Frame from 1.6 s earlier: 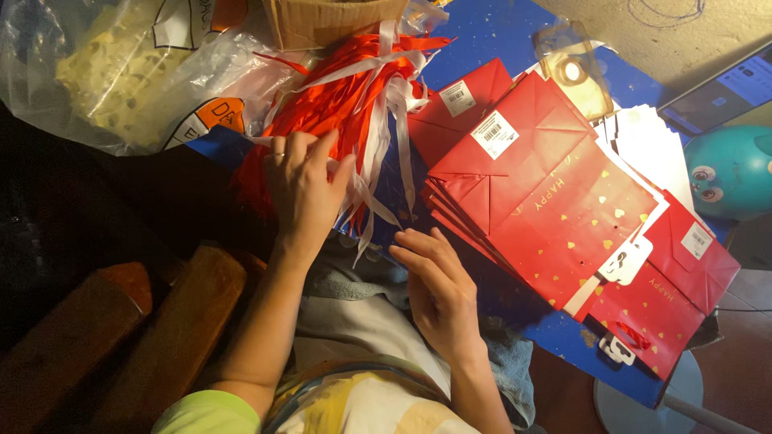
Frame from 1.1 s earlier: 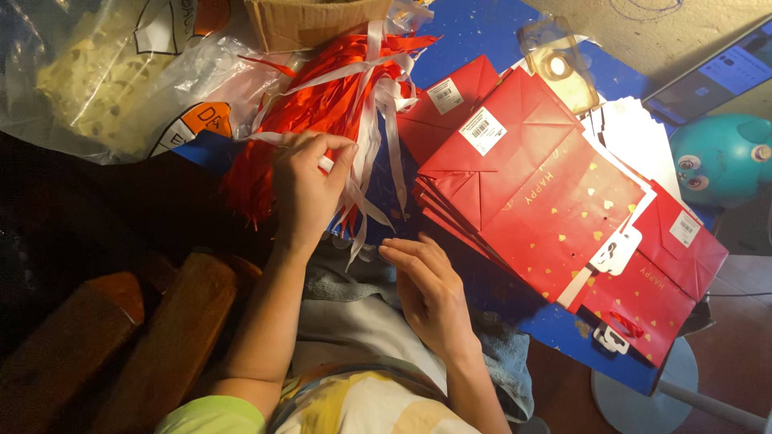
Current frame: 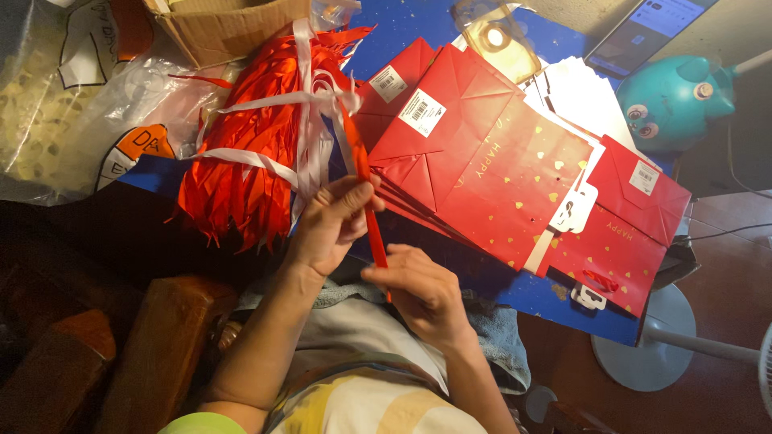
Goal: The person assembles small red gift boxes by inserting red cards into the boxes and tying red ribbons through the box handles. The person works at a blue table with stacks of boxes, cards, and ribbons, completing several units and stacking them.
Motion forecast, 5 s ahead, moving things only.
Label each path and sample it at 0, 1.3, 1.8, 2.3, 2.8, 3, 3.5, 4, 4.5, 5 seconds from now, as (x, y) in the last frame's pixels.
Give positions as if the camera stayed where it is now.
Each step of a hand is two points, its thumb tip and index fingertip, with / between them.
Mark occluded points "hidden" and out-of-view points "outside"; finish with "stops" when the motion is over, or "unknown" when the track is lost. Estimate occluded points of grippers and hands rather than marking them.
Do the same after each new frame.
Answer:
red satin ribbon: (368, 205) (607, 333) (577, 311) (561, 318) (504, 238) (510, 233) (477, 199) (482, 197) (484, 243) (486, 234)
red Valentine's paper gift bag: (480, 162) (480, 162) (472, 169) (470, 170) (468, 170) (469, 172) (469, 173) (474, 173) (466, 169) (462, 168)
left hand: (363, 189)/(373, 183) (526, 266)/(528, 212) (494, 243)/(510, 212) (503, 240)/(511, 211) (496, 231)/(493, 226) (502, 225)/(496, 224) (417, 158)/(421, 153) (442, 130)/(448, 132) (535, 183)/(546, 167) (530, 191)/(528, 185)
right hand: (387, 288)/(370, 273) (695, 363)/(724, 347) (507, 243)/(518, 242) (503, 244)/(514, 239) (512, 241)/(516, 238) (506, 234)/(516, 236) (515, 238)/(516, 237) (520, 245)/(521, 223) (525, 255)/(526, 230) (551, 212)/(558, 184)

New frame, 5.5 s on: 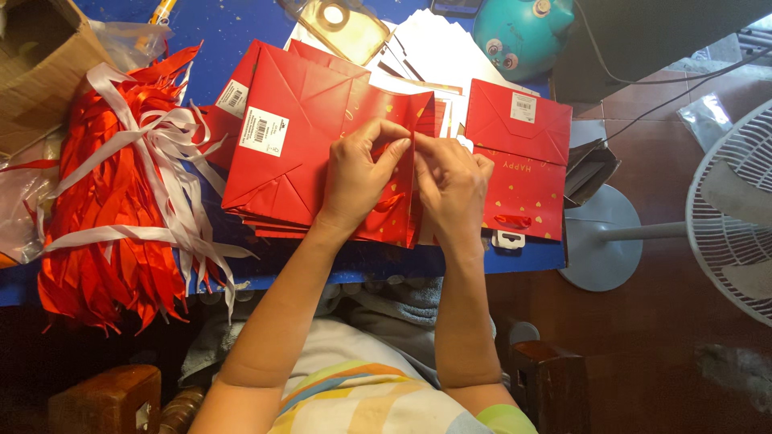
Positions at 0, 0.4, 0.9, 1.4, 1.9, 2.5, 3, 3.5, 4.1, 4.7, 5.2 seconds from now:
red satin ribbon: (385, 199) (372, 180) (378, 173) (397, 179) (425, 164) (444, 168) (408, 164) (406, 152) (406, 164) (411, 174) (420, 181)
red Valentine's paper gift bag: (333, 147) (334, 149) (336, 148) (342, 151) (342, 150) (342, 147) (321, 141) (314, 143) (318, 145) (316, 141) (336, 136)
left hand: (406, 138)/(404, 134) (389, 126)/(395, 119) (389, 131)/(399, 127) (408, 146)/(412, 141) (410, 156)/(412, 145) (426, 181)/(410, 151) (398, 165)/(394, 154) (395, 158)/(389, 152) (396, 168)/(389, 153) (393, 170)/(387, 159) (422, 208)/(421, 197)
right hand: (413, 158)/(414, 136) (433, 147)/(436, 145) (451, 145)/(447, 148) (473, 144)/(468, 151) (526, 146)/(516, 142) (521, 174)/(504, 169) (403, 192)/(395, 185) (403, 207)/(403, 201) (392, 209)/(383, 180) (439, 192)/(445, 147) (427, 168)/(451, 150)

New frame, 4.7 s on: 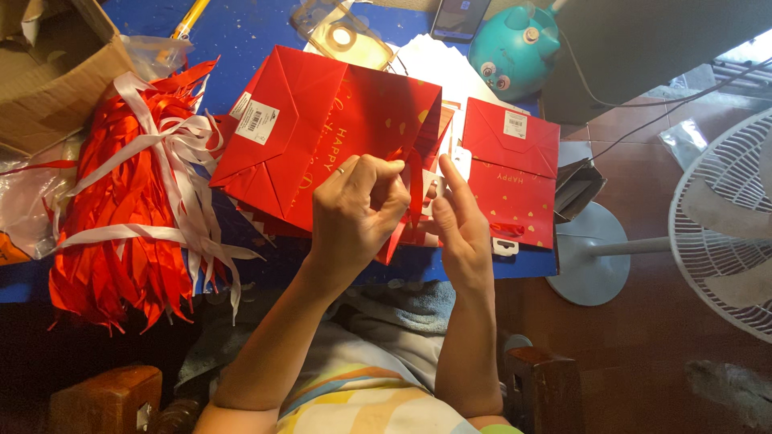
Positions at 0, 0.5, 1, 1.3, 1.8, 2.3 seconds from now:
red satin ribbon: (415, 181) (422, 189) (414, 177) (436, 192) hidden hidden
red Valentine's paper gift bag: (328, 149) (345, 146) (335, 152) (397, 102) (350, 140) (349, 130)
left hand: (398, 177)/(393, 167) (425, 213)/(424, 201) (425, 206)/(418, 203) (439, 229)/(439, 222) (427, 247)/(429, 238) (331, 222)/(331, 213)
right hand: (439, 200)/(444, 160) (428, 178)/(449, 163) (434, 185)/(417, 164) (466, 190)/(469, 163) (405, 218)/(398, 193) (386, 226)/(363, 204)

